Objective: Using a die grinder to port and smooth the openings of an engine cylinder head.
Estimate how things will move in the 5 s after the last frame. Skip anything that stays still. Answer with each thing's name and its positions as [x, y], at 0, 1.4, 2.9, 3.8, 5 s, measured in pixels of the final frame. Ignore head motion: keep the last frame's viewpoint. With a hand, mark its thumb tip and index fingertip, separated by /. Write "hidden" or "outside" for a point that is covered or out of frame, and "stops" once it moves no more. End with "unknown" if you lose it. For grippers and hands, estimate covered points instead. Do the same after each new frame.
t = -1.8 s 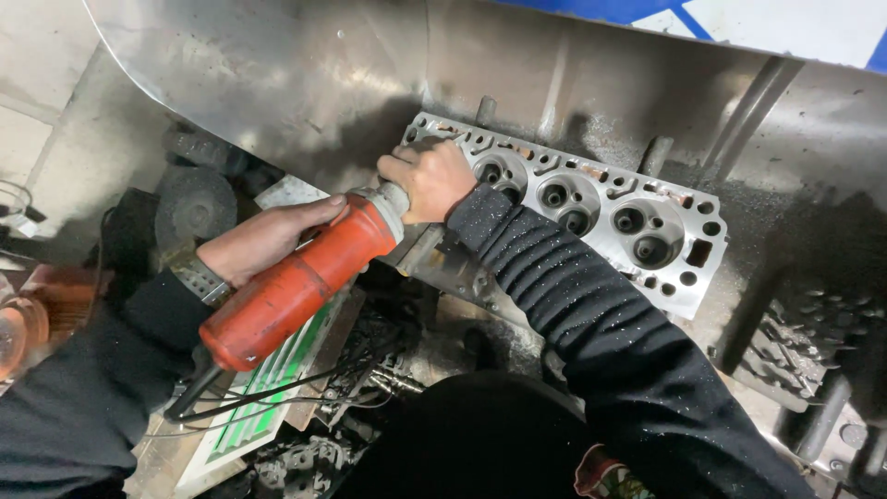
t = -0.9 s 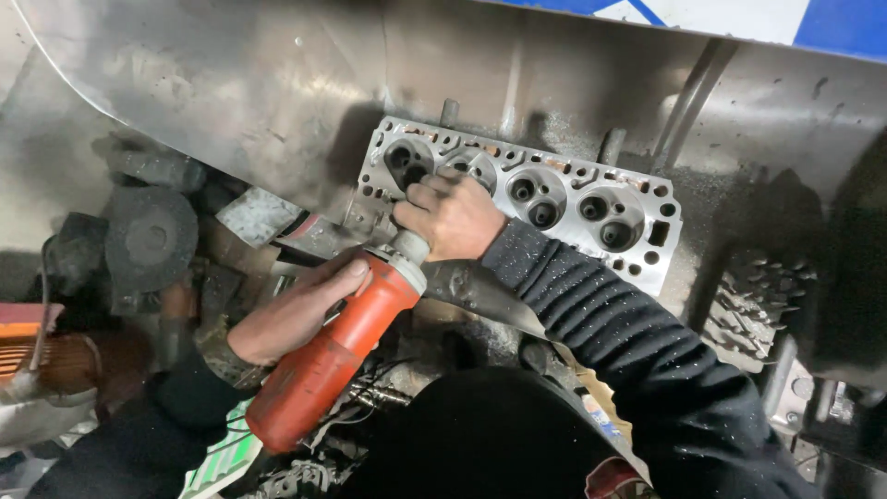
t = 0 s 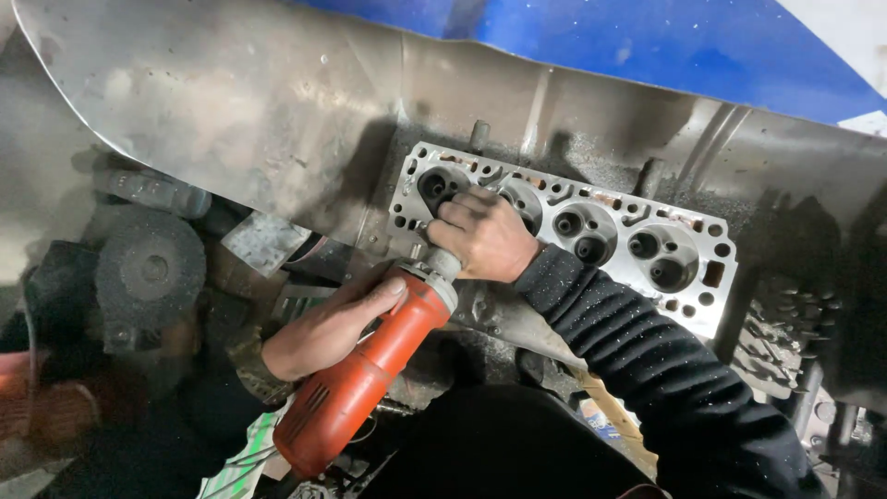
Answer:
red electric die grinder: [388, 344] [369, 319] [363, 320] [397, 342] [361, 314]
left hand: [405, 284]/[411, 276] [386, 258]/[398, 252] [389, 252]/[395, 273] [397, 283]/[412, 304] [388, 252]/[395, 279]
right hand: [422, 251]/[439, 232] [434, 232]/[446, 219] [427, 245]/[437, 220] [427, 234]/[424, 225] [422, 232]/[421, 206]

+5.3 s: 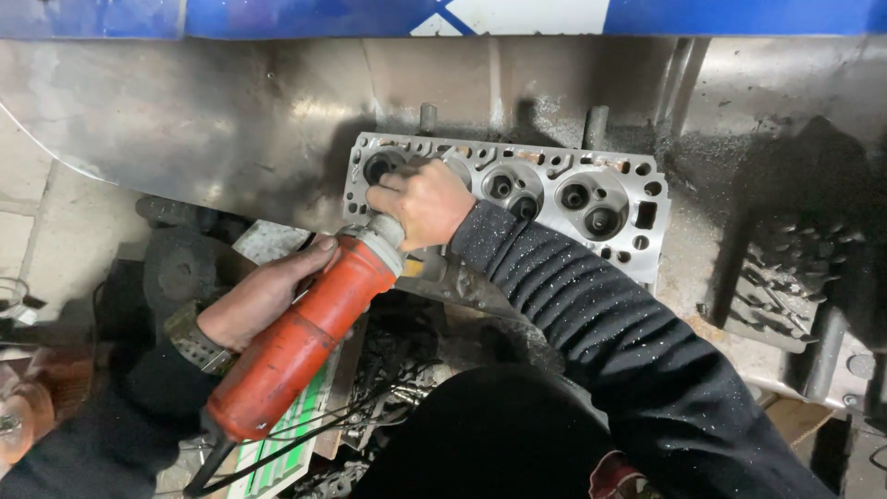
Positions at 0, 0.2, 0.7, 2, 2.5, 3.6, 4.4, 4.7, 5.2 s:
red electric die grinder: [330, 308] [337, 312] [353, 321] [384, 332] [379, 319] [364, 313] [359, 285] [360, 277] [376, 300]
left hand: [330, 250]/[347, 275] [333, 255]/[355, 274] [350, 267]/[373, 283] [388, 276]/[406, 281] [374, 259]/[377, 296] [368, 251]/[377, 285] [361, 229]/[375, 254] [363, 220]/[369, 248] [379, 257]/[403, 273]
right hand: [375, 222]/[377, 200] [374, 225]/[372, 202] [381, 234]/[369, 211] [409, 235]/[420, 225] [416, 227]/[427, 214] [408, 226]/[421, 209] [405, 225]/[429, 201] [419, 211]/[430, 196] [425, 214]/[442, 206]

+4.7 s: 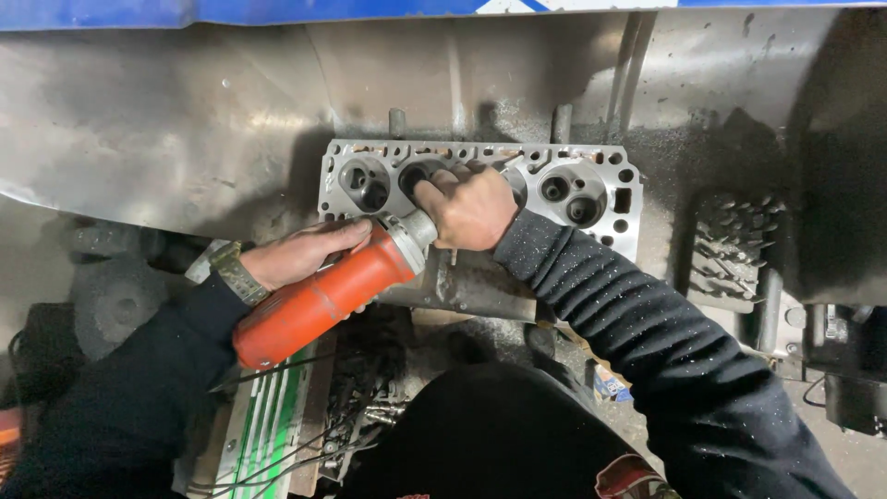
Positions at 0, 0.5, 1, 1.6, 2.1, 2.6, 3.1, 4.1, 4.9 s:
red electric die grinder: [358, 280] [382, 298] [404, 317] [391, 311] [386, 309] [416, 321] [459, 304] [421, 274] [407, 270]
left hand: [355, 223]/[361, 251] [385, 253]/[406, 270] [405, 269]/[421, 291] [397, 248]/[411, 284] [405, 250]/[410, 281] [416, 256]/[419, 296] [478, 247]/[484, 277] [430, 214]/[430, 244] [415, 210]/[417, 234]
right hand: [418, 208]/[427, 193] [428, 209]/[440, 202] [432, 224]/[440, 211] [426, 226]/[433, 204] [427, 220]/[435, 206] [441, 237]/[443, 211] [504, 209]/[512, 202] [494, 194]/[501, 185] [483, 197]/[496, 183]

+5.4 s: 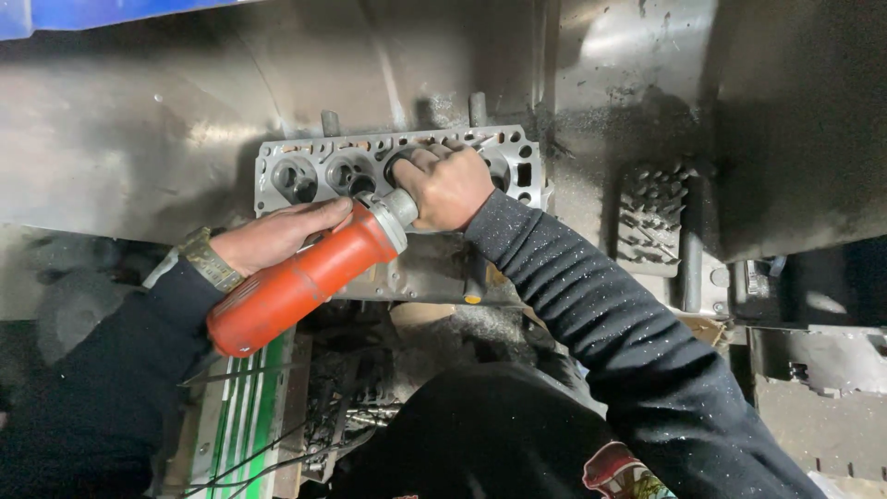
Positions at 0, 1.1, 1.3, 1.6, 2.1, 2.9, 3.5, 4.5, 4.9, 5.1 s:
red electric die grinder: [331, 263] [351, 304] [339, 296] [334, 281] [343, 289] [327, 279] [325, 277] [400, 447] stops
left hand: [333, 201]/[346, 228] [360, 249]/[373, 283] [351, 240]/[363, 271] [349, 222]/[349, 261] [366, 225]/[365, 268] [348, 213]/[349, 251] [349, 201]/[354, 245] [379, 394]/[404, 374] [385, 390]/[416, 391] [389, 388]/[406, 419]
right hand: [399, 185]/[406, 174] [390, 202]/[399, 202] [393, 196]/[400, 196] [397, 187]/[405, 184] [394, 203]/[405, 188] [388, 198]/[400, 183] [396, 199]/[409, 187] [412, 334]/[408, 316] [402, 328]/[419, 325] [409, 330]/[426, 326]

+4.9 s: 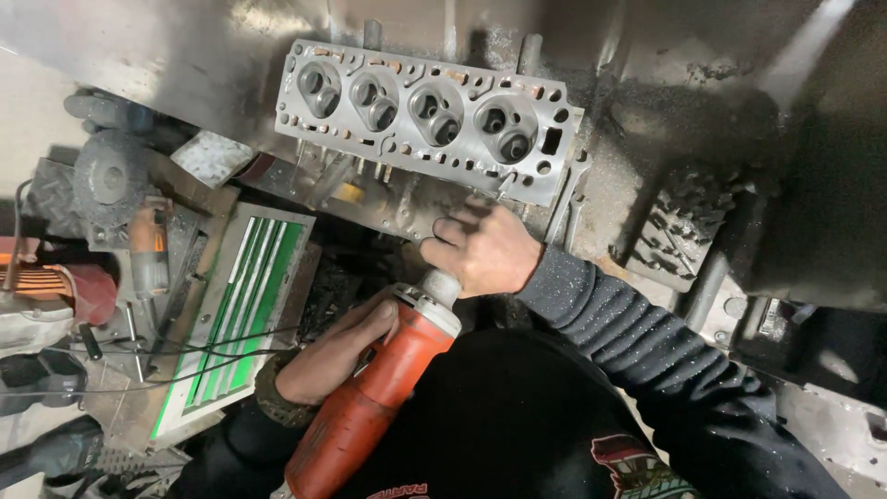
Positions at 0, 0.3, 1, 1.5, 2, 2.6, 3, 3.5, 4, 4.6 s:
red electric die grinder: [395, 371] [398, 373] [372, 328] [337, 287] [333, 282] [352, 296] [365, 323] [385, 354] [423, 375] [408, 373]
left hand: [392, 310]/[421, 318] [396, 309]/[405, 342] [373, 272]/[397, 272] [353, 234]/[378, 251] [347, 231]/[376, 250] [371, 249]/[353, 292] [376, 262]/[363, 301] [382, 282]/[381, 321] [407, 306]/[416, 341] [396, 305]/[408, 341]
right hand: [428, 256]/[444, 256] [434, 259]/[451, 259] [428, 234]/[444, 232] [410, 222]/[435, 204] [401, 214]/[430, 202] [420, 212]/[439, 212] [427, 223]/[438, 223] [420, 251]/[430, 231] [451, 267]/[446, 246] [448, 268]/[437, 247]

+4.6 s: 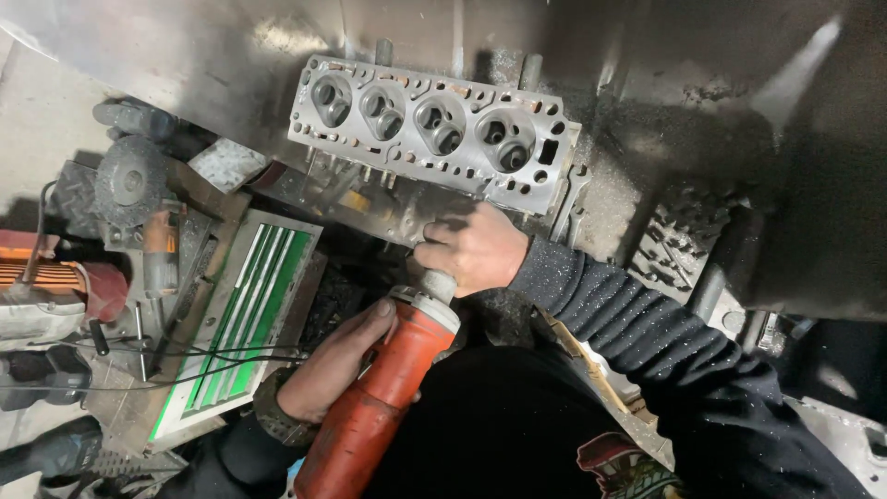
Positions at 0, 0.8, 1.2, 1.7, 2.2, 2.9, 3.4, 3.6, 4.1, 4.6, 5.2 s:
red electric die grinder: [395, 374] [363, 360] [334, 335] [317, 298] [304, 271] [311, 279] [299, 289] [308, 292] [314, 317] [333, 352] [345, 370]
left hand: [384, 308]/[396, 343] [360, 300]/[384, 313] [342, 268]/[342, 306] [341, 239]/[363, 266] [333, 210]/[328, 246] [338, 222]/[361, 248] [324, 232]/[348, 261] [333, 233]/[354, 265] [335, 254]/[366, 267] [336, 285]/[345, 317] [337, 314]/[359, 327]
right hand: [437, 273]/[426, 252] [415, 261]/[416, 245] [381, 236]/[400, 230] [390, 241]/[421, 214] [390, 230]/[418, 201] [398, 220]/[425, 208] [377, 226]/[399, 202] [380, 203]/[400, 200] [379, 230]/[407, 217] [397, 259]/[394, 236] [412, 272]/[398, 248]

